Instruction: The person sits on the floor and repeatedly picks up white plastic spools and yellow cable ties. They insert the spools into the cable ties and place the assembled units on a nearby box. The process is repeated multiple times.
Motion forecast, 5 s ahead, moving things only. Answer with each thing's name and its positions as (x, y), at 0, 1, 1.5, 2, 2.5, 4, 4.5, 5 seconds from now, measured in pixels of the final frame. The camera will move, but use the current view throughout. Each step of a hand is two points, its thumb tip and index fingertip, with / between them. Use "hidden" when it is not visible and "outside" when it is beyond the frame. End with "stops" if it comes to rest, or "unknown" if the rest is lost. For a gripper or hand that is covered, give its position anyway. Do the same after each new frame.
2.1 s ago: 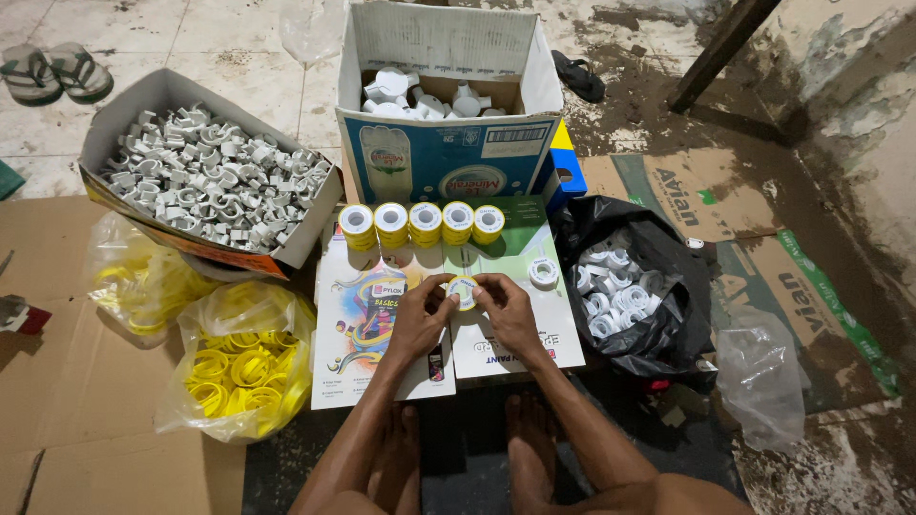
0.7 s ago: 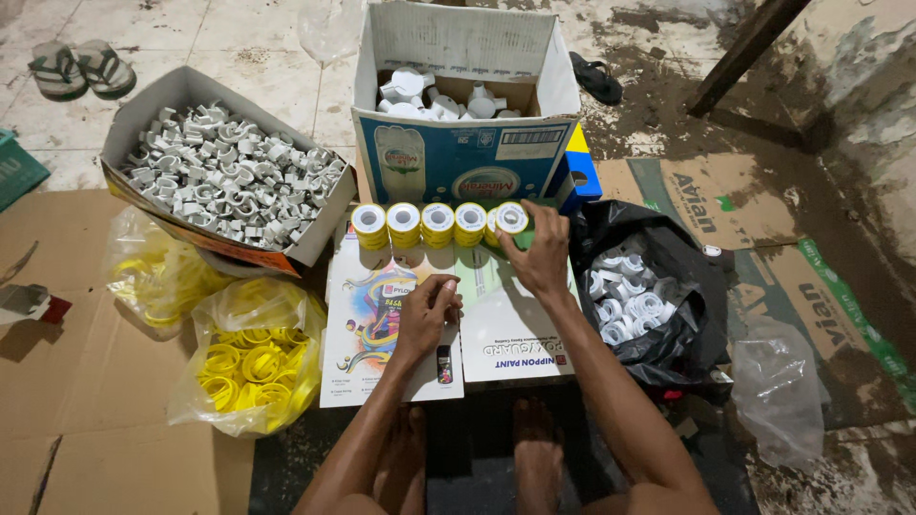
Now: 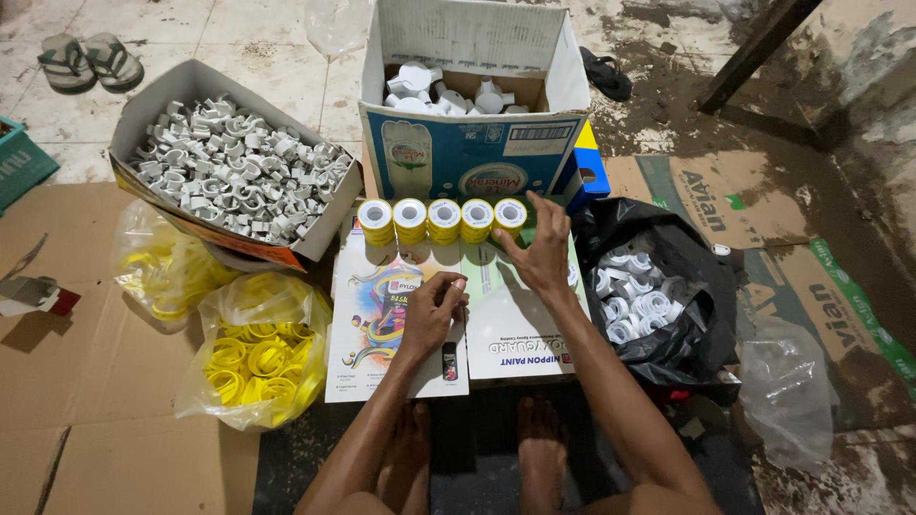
bunch of yellow rings: hidden hidden hidden hidden (248, 353) (242, 352) (214, 342) (400, 292)
left hand: (461, 281)/(467, 281) (471, 288)/(473, 288) (421, 317)/(422, 313) (251, 401)/(265, 349) (287, 407)/(279, 355) (226, 375)/(255, 341) (199, 374)/(238, 334) (400, 308)/(422, 293)
right hand: (498, 233)/(529, 194) (482, 298)/(484, 289) stops

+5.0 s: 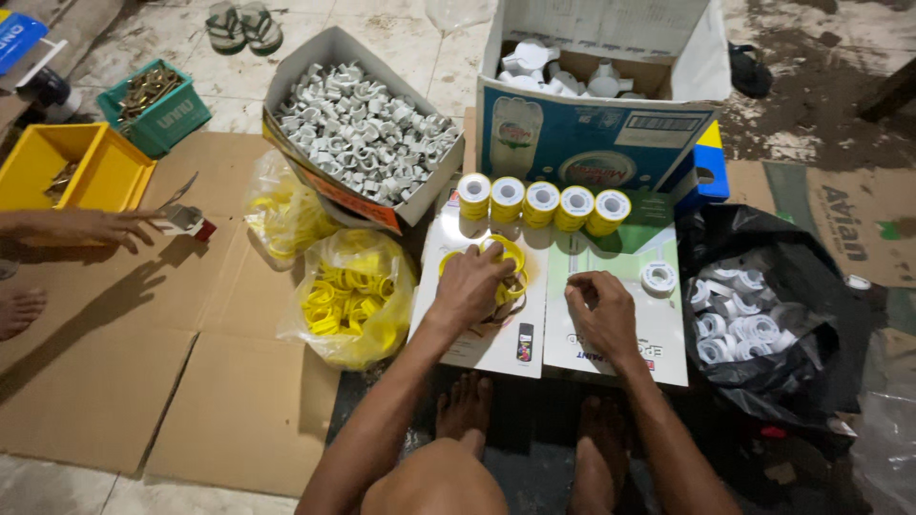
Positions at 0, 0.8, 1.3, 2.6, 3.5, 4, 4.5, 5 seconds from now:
bunch of yellow rings: (490, 269) (499, 268) (508, 263) (509, 266) (494, 260) (493, 269) stops
yellow plastic ring: hidden (542, 294) (542, 294) (542, 294) (542, 294) (548, 294) (544, 287) (583, 272)
yellow plastic ring: hidden hidden hidden hidden (576, 263) (584, 263) (550, 259) (536, 254)
left hand: (486, 284)/(510, 273) (502, 316)/(515, 272) (535, 283)/(521, 280) (540, 271)/(523, 252) (527, 289)/(530, 257) (564, 319)/(570, 292) (569, 316)/(560, 302) (568, 314)/(560, 269)
right hand: (569, 289)/(571, 282) (570, 290)/(571, 281) (572, 289)/(572, 281) (573, 291)/(572, 282) (567, 288)/(577, 277) (580, 277)/(603, 253) (565, 283)/(560, 254) (585, 284)/(583, 283)

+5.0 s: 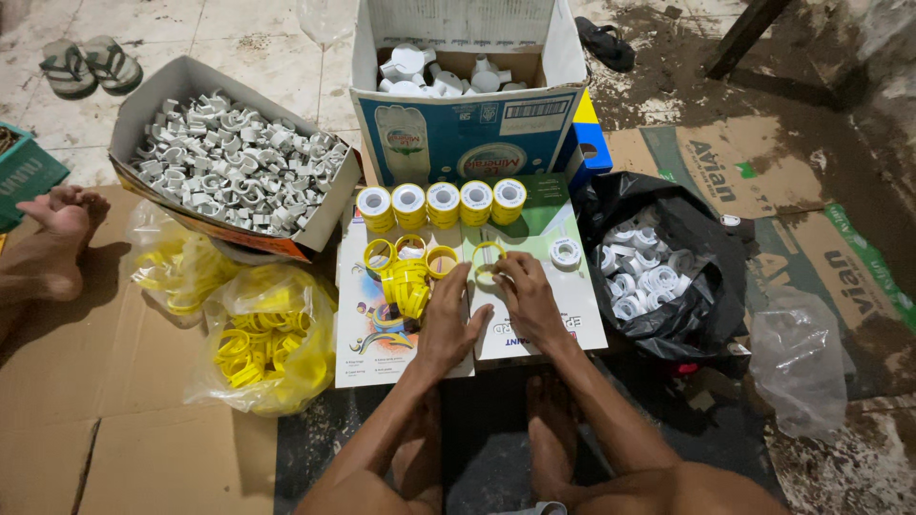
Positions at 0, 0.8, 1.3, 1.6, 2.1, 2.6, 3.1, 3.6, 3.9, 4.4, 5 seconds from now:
white plastic spool: (564, 252) (564, 253) (526, 264) (503, 281) (498, 287) (500, 286) (498, 288) (497, 290) (498, 291) (501, 290) (496, 282)
yellow plastic ring: (488, 263) (494, 286) (497, 286) (492, 290) (496, 291) (498, 290) (497, 292) (497, 293) (498, 294) (501, 294) (496, 286)
left hand: (485, 306)/(469, 264) (500, 306)/(490, 269) (500, 309)/(491, 269) (494, 309)/(492, 268) (489, 312)/(488, 266) (489, 299)/(492, 269) (488, 298)/(491, 268) (490, 291)/(488, 273) (490, 294)/(491, 276) (495, 291)/(491, 284) (482, 284)/(485, 271)
right hand: (496, 274)/(494, 273) (545, 261)/(585, 237) (512, 278)/(534, 247) (492, 298)/(509, 261) (489, 307)/(499, 263) (497, 299)/(501, 268) (494, 303)/(498, 268) (505, 289)/(503, 272) (499, 292)/(496, 271) (510, 283)/(504, 270) (498, 296)/(501, 262)

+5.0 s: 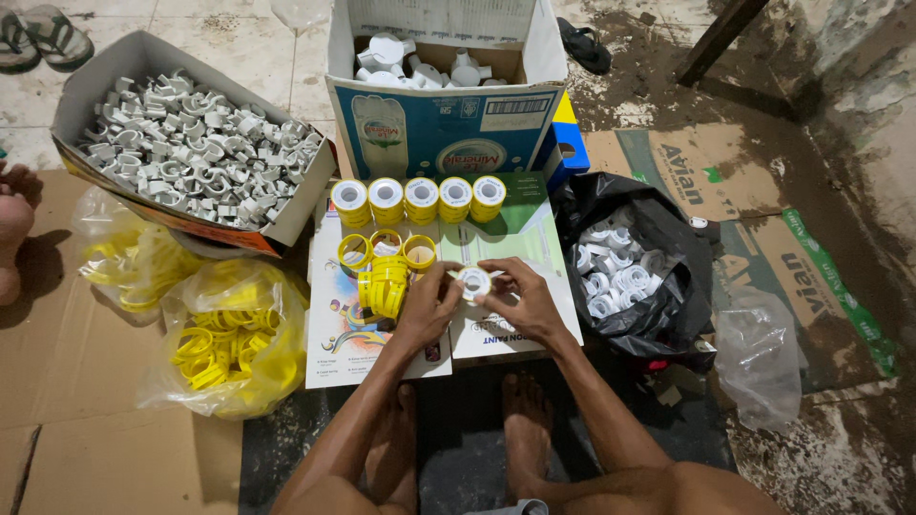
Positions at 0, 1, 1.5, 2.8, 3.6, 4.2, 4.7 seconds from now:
white plastic spool: (474, 282) (361, 194) (346, 188) (356, 189) stops
yellow plastic ring: (474, 286) (361, 198) (346, 193) (356, 193) stops
left hand: (459, 284)/(462, 271) (455, 294)/(451, 296) (463, 282)/(463, 285) (476, 291)/(479, 277) (471, 294)/(470, 288) stops
right hand: (476, 296)/(478, 262) (353, 212)/(361, 175) (343, 208)/(344, 168) (516, 294)/(515, 279) (631, 250)/(632, 238) (635, 283)/(642, 280) (623, 280)/(637, 278)

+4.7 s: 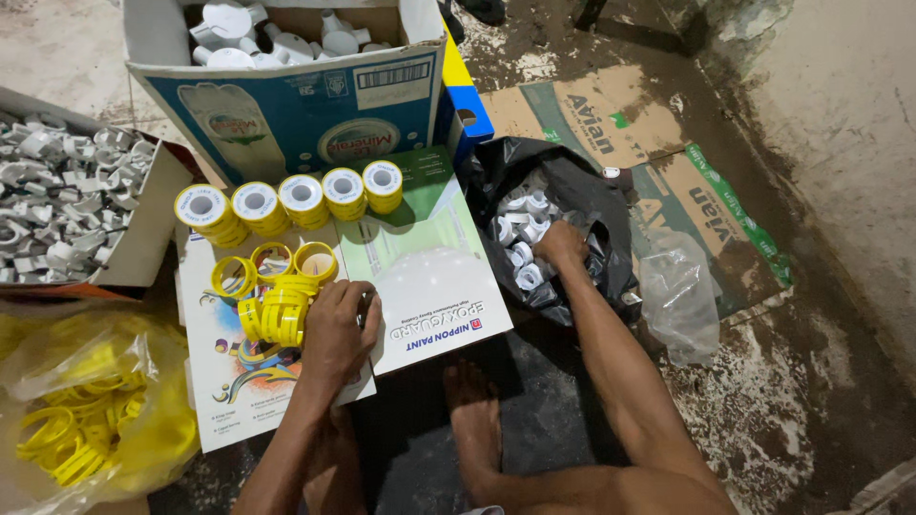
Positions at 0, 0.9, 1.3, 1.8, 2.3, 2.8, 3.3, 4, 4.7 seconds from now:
yellow plastic ring: (315, 263) (315, 263) (315, 263) (315, 263) (315, 263) (315, 263) (315, 263) (318, 260) (345, 270)
white plastic spool: hidden hidden hidden hidden (457, 227) (453, 227) (460, 225) (463, 224) (438, 235)
left hand: (374, 299)/(372, 293) (373, 302)/(371, 296) (373, 300)/(369, 295) (374, 299)/(368, 294) (373, 299)/(367, 292) (373, 297)/(369, 290) (371, 296)/(369, 291) (336, 286)/(324, 273) (341, 278)/(339, 282)
right hand: (540, 245)/(554, 240) (552, 241)/(553, 241) (542, 245)/(553, 242) (540, 238)/(556, 234) (460, 253)/(469, 241) (453, 254)/(459, 237) (460, 246)/(467, 219) (447, 245)/(468, 202) (421, 258)/(442, 203)

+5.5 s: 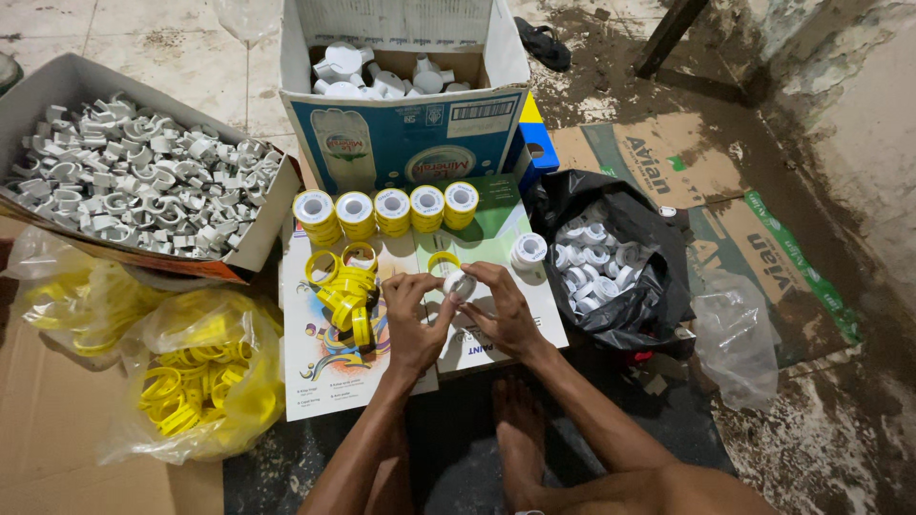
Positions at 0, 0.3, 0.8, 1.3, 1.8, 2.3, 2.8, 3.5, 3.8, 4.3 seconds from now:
white plastic spool: (459, 285) (456, 284) (457, 284) (453, 281) (457, 280) (460, 282) (470, 277) (478, 269) (461, 283) (465, 277)
left hand: (453, 296)/(447, 282) (449, 295)/(444, 281) (452, 298)/(443, 291) (451, 298)/(436, 264) (457, 296)/(435, 272) (446, 291)/(437, 271) (451, 292)/(448, 274) (449, 291)/(445, 264) (464, 313)/(449, 255) (461, 304)/(455, 275)
right hand: (457, 303)/(462, 263) (464, 293)/(468, 273) (467, 291)/(473, 278) (468, 287)/(475, 261) (473, 287)/(469, 270) (473, 286)/(476, 268) (484, 280)/(487, 259) (487, 282)/(480, 273) (471, 290)/(457, 289) (477, 286)/(464, 279)

